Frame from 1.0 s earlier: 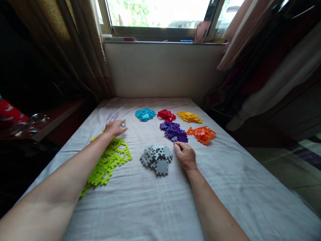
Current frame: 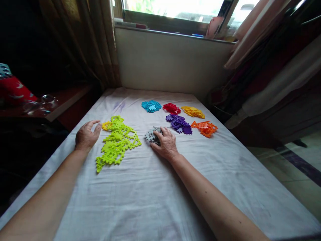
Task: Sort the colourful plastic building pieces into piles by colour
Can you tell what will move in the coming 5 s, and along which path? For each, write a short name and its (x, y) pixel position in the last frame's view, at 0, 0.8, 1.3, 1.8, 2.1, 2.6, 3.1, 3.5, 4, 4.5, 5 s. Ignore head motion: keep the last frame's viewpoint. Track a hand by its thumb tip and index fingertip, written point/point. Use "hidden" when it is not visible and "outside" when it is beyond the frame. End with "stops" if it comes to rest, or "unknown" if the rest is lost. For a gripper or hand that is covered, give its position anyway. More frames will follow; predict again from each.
pile of grey pieces: (154, 137) (149, 119) (146, 118) (152, 120) stops
yellow square piece: (106, 126) (106, 126) (104, 125) (107, 124) (113, 127) (158, 128) (190, 112) (189, 112) hidden hidden hidden
lime green triangle piece: hidden hidden hidden hidden hidden hidden hidden hidden (137, 145) (149, 148) (148, 142)
left hand: (101, 124)/(101, 122) (102, 130)/(101, 127) (102, 131)/(99, 129) (104, 125)/(103, 125) (108, 126)/(108, 125) (130, 138)/(127, 130) (122, 138)/(123, 134) (116, 138)/(113, 133) (125, 147)/(123, 131) (128, 120)/(126, 117) (123, 144)/(121, 128)
right hand: (152, 144)/(153, 133) (145, 123)/(149, 115) (146, 125)/(144, 119) (148, 140)/(144, 135) (150, 139)/(148, 131) (160, 128)/(159, 128) (191, 115)/(190, 114) (166, 137)/(161, 135) (134, 151)/(134, 140) (146, 152)/(147, 143) (143, 144)/(146, 136)

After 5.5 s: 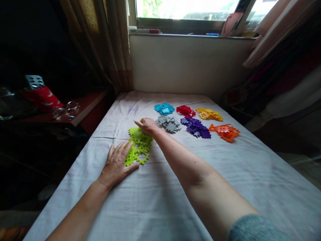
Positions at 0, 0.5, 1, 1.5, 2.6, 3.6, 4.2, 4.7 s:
lime green triangle piece: (137, 123) (155, 124) (187, 150) (191, 151) hidden hidden hidden hidden
lime green square frame piece: hidden hidden (158, 142) (160, 143) (189, 148) (189, 148) hidden hidden
lime green lattice piece: hidden hidden (145, 158) (145, 158) (145, 159) (194, 150) (192, 149) hidden
lime green openwork piece: hidden hidden hidden hidden hidden (152, 149) (152, 147) (197, 144)
left hand: (136, 163)/(132, 143) (139, 162)/(134, 141) (129, 144)/(127, 137) (119, 144)/(118, 139) (119, 146)/(120, 141) (118, 145)/(119, 142) (122, 146)/(122, 141) (126, 147)/(122, 140)
right hand: (132, 121)/(140, 127) (152, 125)/(154, 132) (180, 148)/(183, 143) (158, 149)/(160, 143) (144, 166)/(145, 155) (188, 149)/(189, 145) (150, 151)/(150, 144) (198, 148)/(199, 144)

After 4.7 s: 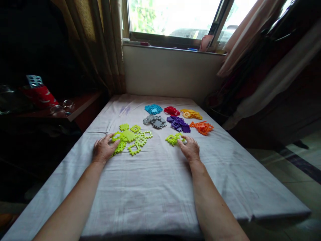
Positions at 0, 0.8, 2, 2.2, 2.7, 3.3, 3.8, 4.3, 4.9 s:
lime green square frame piece: (134, 150) (154, 143) (154, 143) (177, 139) (176, 141) hidden hidden hidden hidden
lime green lattice square piece: (120, 147) (120, 147) (120, 147) (120, 147) (120, 147) (113, 145) (137, 149) (174, 139) (174, 140)
lime green triangle piece: (111, 155) (111, 155) (111, 155) (111, 154) (110, 151) (109, 148) (125, 152) (129, 148) (141, 150)
left hand: (117, 140)/(114, 135) (146, 153)/(145, 137) (141, 153)/(143, 146) (122, 146)/(121, 140) (115, 152)/(112, 147) (116, 147)/(113, 144) (131, 154)/(129, 149) (128, 150)/(126, 145) (139, 154)/(138, 148)
right hand: (179, 140)/(180, 137) (158, 142)/(157, 139) (160, 142)/(158, 138) (182, 137)/(179, 135) (181, 138)/(180, 136) (168, 141)/(165, 137) (146, 149)/(142, 149) (179, 136)/(178, 137) (144, 154)/(144, 152)

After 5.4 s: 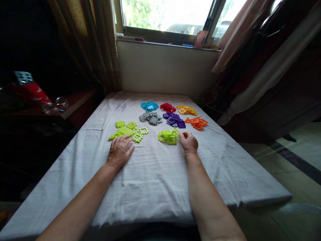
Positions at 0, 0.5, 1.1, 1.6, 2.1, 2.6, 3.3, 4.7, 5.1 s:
lime green lattice square piece: (137, 137) (138, 137) (140, 137) (165, 129) (169, 134) hidden hidden hidden hidden
lime green flat piece: hidden hidden (116, 138) (116, 138) (117, 138) (117, 139) (168, 129) hidden hidden
lime green solid square piece: hidden hidden hidden hidden hidden hidden (128, 133) (134, 140) (148, 143)
left hand: (133, 146)/(133, 140) (141, 142)/(137, 137) (138, 140)/(138, 139) (137, 139)/(138, 136) (117, 140)/(114, 137) (123, 138)/(121, 132) (131, 140)/(130, 134) (133, 144)/(130, 134) (145, 150)/(143, 136)
right hand: (181, 134)/(181, 136) (182, 133)/(180, 135) (175, 132)/(173, 131) (170, 132)/(169, 132) (176, 132)/(176, 132) (170, 132)/(168, 133) (171, 132)/(170, 129) (166, 135)/(163, 134) (152, 140)/(150, 137)

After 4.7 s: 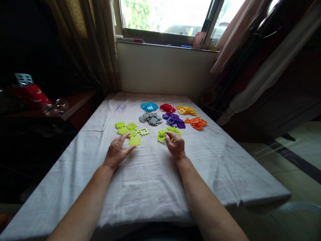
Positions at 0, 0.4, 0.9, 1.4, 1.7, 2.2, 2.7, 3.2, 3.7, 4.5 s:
lime green solid square piece: (134, 141) (148, 144) (174, 132) (175, 133) (174, 133) hidden hidden hidden hidden hidden
lime green solid square piece: hidden (132, 134) (132, 134) (132, 134) (132, 135) (136, 134) (159, 137) (159, 137) hidden hidden
lime green square frame piece: (143, 132) (143, 132) (143, 132) (143, 132) (143, 132) (143, 132) (144, 133) (145, 133) (161, 133) hidden
small lime green piece: hidden hidden hidden hidden hidden hidden (133, 134) (133, 134) (133, 134) (160, 132)
left hand: (134, 144)/(130, 134) (145, 150)/(143, 136) (133, 143)/(131, 134) (134, 144)/(133, 137) (133, 141)/(132, 135) (138, 138)/(135, 130) (152, 138)/(150, 131) (143, 138)/(144, 138) (162, 136)/(161, 130) (162, 133)/(160, 130)
right hand: (166, 135)/(163, 135) (152, 140)/(150, 137) (180, 128)/(180, 128) (182, 130)/(180, 130) stops

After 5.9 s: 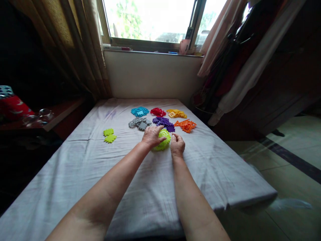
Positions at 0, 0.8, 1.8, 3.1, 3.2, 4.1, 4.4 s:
lime green solid square piece: (110, 139) (111, 140) (151, 136) hidden hidden hidden hidden
lime green solid square piece: (108, 132) (108, 132) (108, 132) (157, 135) hidden hidden hidden
left hand: (165, 139)/(164, 128) (113, 143)/(111, 140) (150, 137)/(149, 130) (156, 141)/(156, 134) (148, 141)/(149, 135) (115, 145)/(118, 142) (113, 142)/(114, 139)
right hand: (174, 135)/(171, 134) (172, 135)/(169, 134) (173, 135)/(170, 134) (171, 136)/(168, 136) (171, 136)/(167, 135) (148, 134)/(154, 126) (177, 123)/(180, 121)

